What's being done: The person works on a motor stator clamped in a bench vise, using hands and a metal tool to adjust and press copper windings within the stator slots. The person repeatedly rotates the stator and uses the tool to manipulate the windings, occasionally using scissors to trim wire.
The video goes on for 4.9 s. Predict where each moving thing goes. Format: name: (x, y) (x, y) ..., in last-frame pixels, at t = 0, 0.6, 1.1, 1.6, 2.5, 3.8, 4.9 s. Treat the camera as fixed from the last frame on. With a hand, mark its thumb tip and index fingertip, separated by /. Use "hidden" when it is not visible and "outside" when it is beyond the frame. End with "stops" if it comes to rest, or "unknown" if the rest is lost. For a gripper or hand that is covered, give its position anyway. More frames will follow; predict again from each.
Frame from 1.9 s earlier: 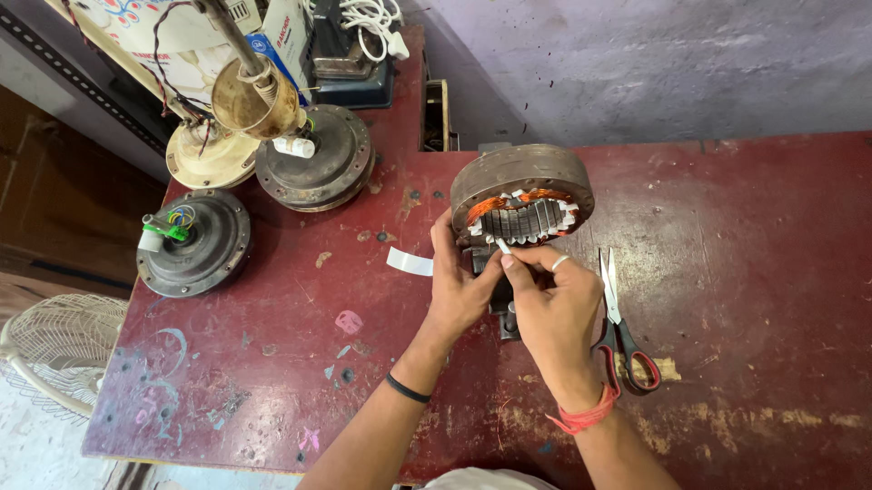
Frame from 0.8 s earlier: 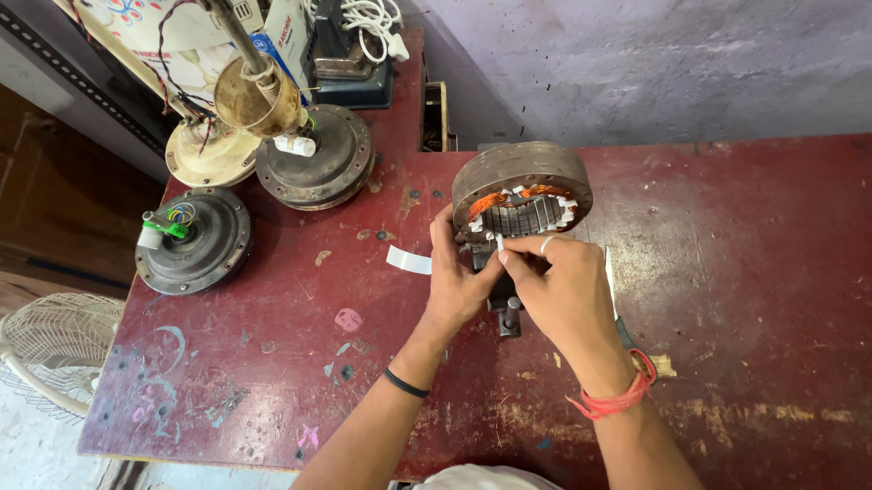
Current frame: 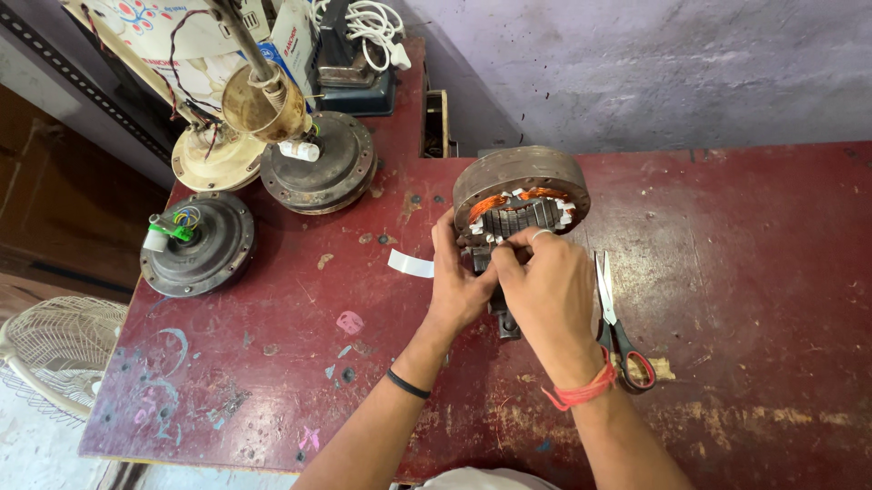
left hand: (507, 256)/(463, 204) (502, 248)/(462, 205) (507, 257)/(461, 205) (509, 257)/(464, 205) (507, 253)/(462, 205) (501, 239)/(474, 209) (505, 235)/(480, 206)
right hand: (500, 246)/(509, 245) (494, 241)/(506, 248) (503, 250)/(512, 252) (503, 246)/(513, 251) (504, 245)/(510, 246) (540, 161)/(526, 168) (507, 192)/(499, 195)

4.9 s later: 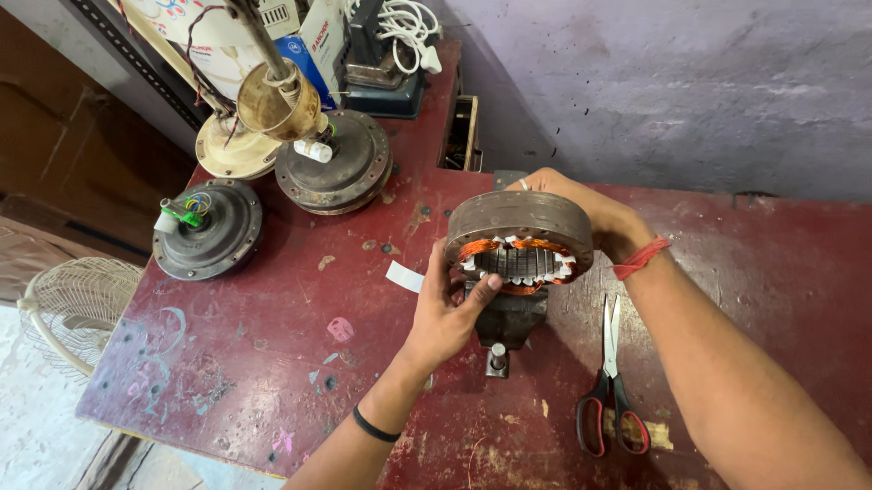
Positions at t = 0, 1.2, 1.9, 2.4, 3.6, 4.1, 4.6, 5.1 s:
motor stator with copper windings: (519, 240) (522, 245) (521, 243) (519, 246) (502, 251) (495, 252) (497, 247) (500, 243)
left hand: (496, 277)/(475, 239) (486, 297)/(481, 298) (480, 314)/(464, 328) (465, 359)/(454, 372) (502, 285)/(482, 236) (494, 293)/(479, 236) (490, 293)/(476, 222) (492, 297)/(484, 226)
right hand: (507, 227)/(498, 229) (511, 236)/(505, 238) (504, 229)/(507, 233) (510, 220)/(502, 230) (508, 280)/(558, 234) (516, 294)/(559, 238) (509, 290)/(537, 233) (515, 295)/(532, 236)

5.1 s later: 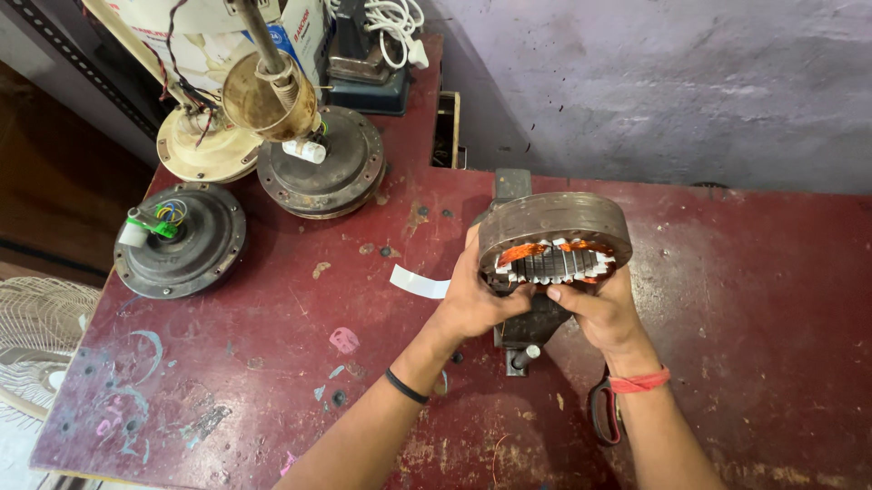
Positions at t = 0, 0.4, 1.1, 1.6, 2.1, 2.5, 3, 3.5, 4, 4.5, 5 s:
left hand: (529, 295)/(519, 226) (533, 295)/(520, 228) (530, 296)/(528, 238) (522, 308)/(515, 235) (406, 344)/(392, 323) (526, 373)/(457, 281) (538, 348)/(486, 279) (530, 350)/(480, 288) (533, 348)/(476, 296) (523, 344)/(471, 300) (525, 344)/(478, 315)
right hand: (552, 292)/(563, 234) (552, 292)/(560, 238) (565, 285)/(572, 233) (586, 294)/(589, 239) (596, 412)/(611, 384) (535, 345)/(548, 293) (540, 344)/(538, 301) (522, 346)/(536, 302) (524, 339)/(544, 295) (529, 329)/(531, 291) (538, 332)/(534, 295)

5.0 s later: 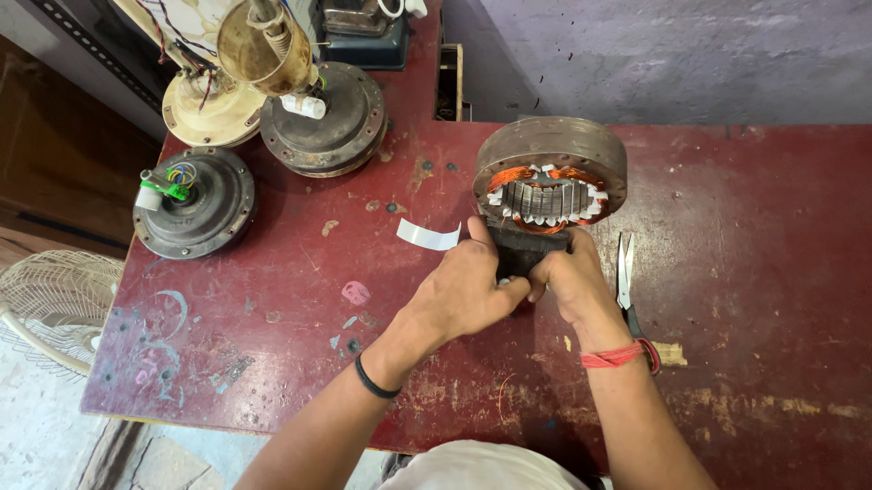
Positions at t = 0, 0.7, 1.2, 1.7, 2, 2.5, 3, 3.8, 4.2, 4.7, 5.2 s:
dark metal bench vise: (526, 253) (524, 252) (524, 261) (538, 246) (548, 247) (551, 240) (553, 238) (547, 266) (534, 264) (537, 263) (525, 265)
steel vise handle rod: (504, 283) (517, 314) (517, 314) (517, 314) (517, 314) (517, 314) (517, 314) (517, 314) (518, 320) (525, 327) (529, 323)
curved white insulation paper strip: (428, 238) (428, 238) (424, 244) (433, 202) stops
left hand: (523, 282)/(477, 258) (507, 317)/(473, 224) (453, 269)/(455, 239) (474, 253)/(482, 202) (446, 223)/(482, 193) (511, 166)/(514, 144) (509, 157)/(521, 148) (483, 175)/(498, 155) (482, 276)/(472, 208) (553, 331)/(482, 224) (544, 302)/(500, 235)
right hand: (539, 276)/(537, 240) (530, 283)/(527, 243) (538, 322)/(544, 310) (446, 324)/(434, 284) (449, 335)/(463, 290) (456, 341)/(466, 282) (447, 337)/(473, 277) (584, 284)/(578, 275) (527, 306)/(536, 289) (537, 307)/(550, 286) (699, 227)/(666, 288)

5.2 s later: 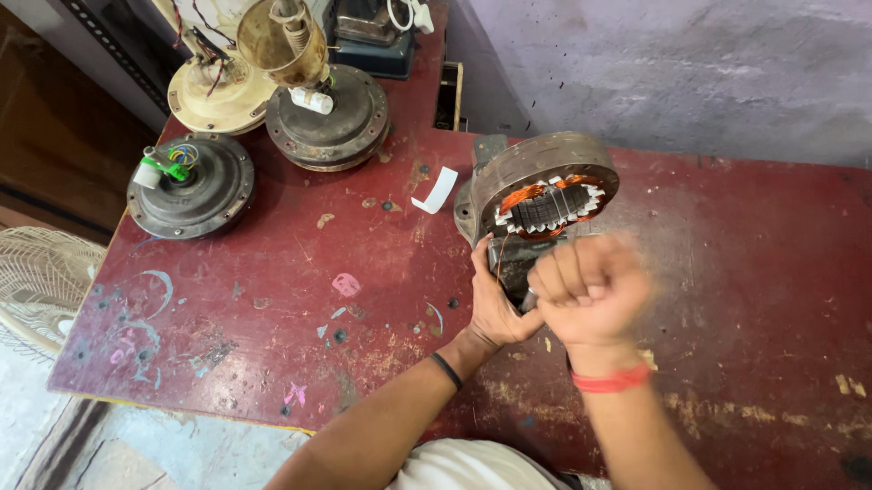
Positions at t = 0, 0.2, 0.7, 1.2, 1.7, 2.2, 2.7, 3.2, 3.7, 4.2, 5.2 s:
dark metal bench vise: (518, 261) (528, 260) (505, 255) (513, 256) (522, 262) (521, 268) (532, 273) (523, 262) (531, 264) (531, 263) (534, 256)
steel vise handle rod: (529, 301) (530, 293) (519, 293) (508, 292) (490, 295) (486, 309) (506, 322) (477, 287) (487, 287) (502, 285) (537, 282)
left hand: (534, 297)/(496, 233) (529, 296)/(496, 233) (530, 298)/(499, 231) (523, 297)/(495, 232) (510, 293)/(495, 232) (503, 315)/(482, 258) (492, 281)/(484, 268) (496, 283)/(488, 251) (501, 284)/(507, 295) (497, 273)/(473, 233) (497, 332)/(492, 293)
right hand: (678, 228)/(647, 283) (756, 230)/(710, 286) (590, 256)/(601, 279) (608, 247)/(605, 289) (677, 212)/(659, 265) (599, 323)/(612, 353) (551, 311)/(552, 328) (505, 301)/(529, 277) (506, 304)/(532, 274) (509, 298)/(531, 275) (514, 275)/(525, 251)

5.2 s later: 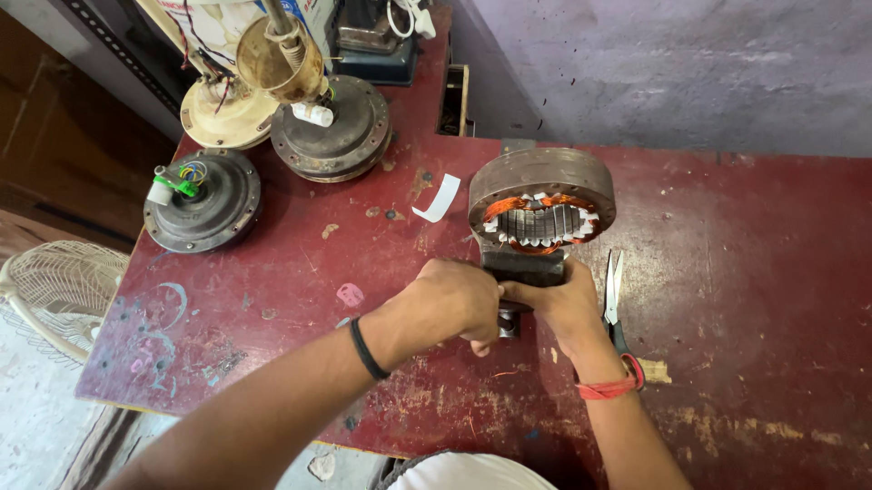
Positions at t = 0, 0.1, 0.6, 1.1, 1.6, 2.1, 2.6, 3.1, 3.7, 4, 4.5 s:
steel vise handle rod: (507, 309) (506, 307) (480, 329) (463, 310) (461, 318) (467, 318) (521, 327) (554, 335) (551, 334) (550, 334) (518, 313)
left hand: (482, 351)/(481, 310) (480, 350)/(469, 329) (465, 351)/(453, 354) (452, 308)/(437, 267) (443, 322)/(447, 305) (446, 322)/(452, 304) (474, 311)/(464, 285) (443, 282)/(443, 285) (451, 342)/(452, 320) (493, 315)/(449, 209) (494, 305)/(484, 214)
right hand: (504, 290)/(517, 264) (503, 289)/(513, 264) (512, 294)/(514, 262) (493, 276)/(504, 255) (529, 331)/(534, 315) (496, 341)/(500, 324) (553, 334)/(544, 327) (618, 347)/(612, 338) (585, 341)/(586, 341) (573, 332)/(577, 332) (498, 312)/(509, 301)

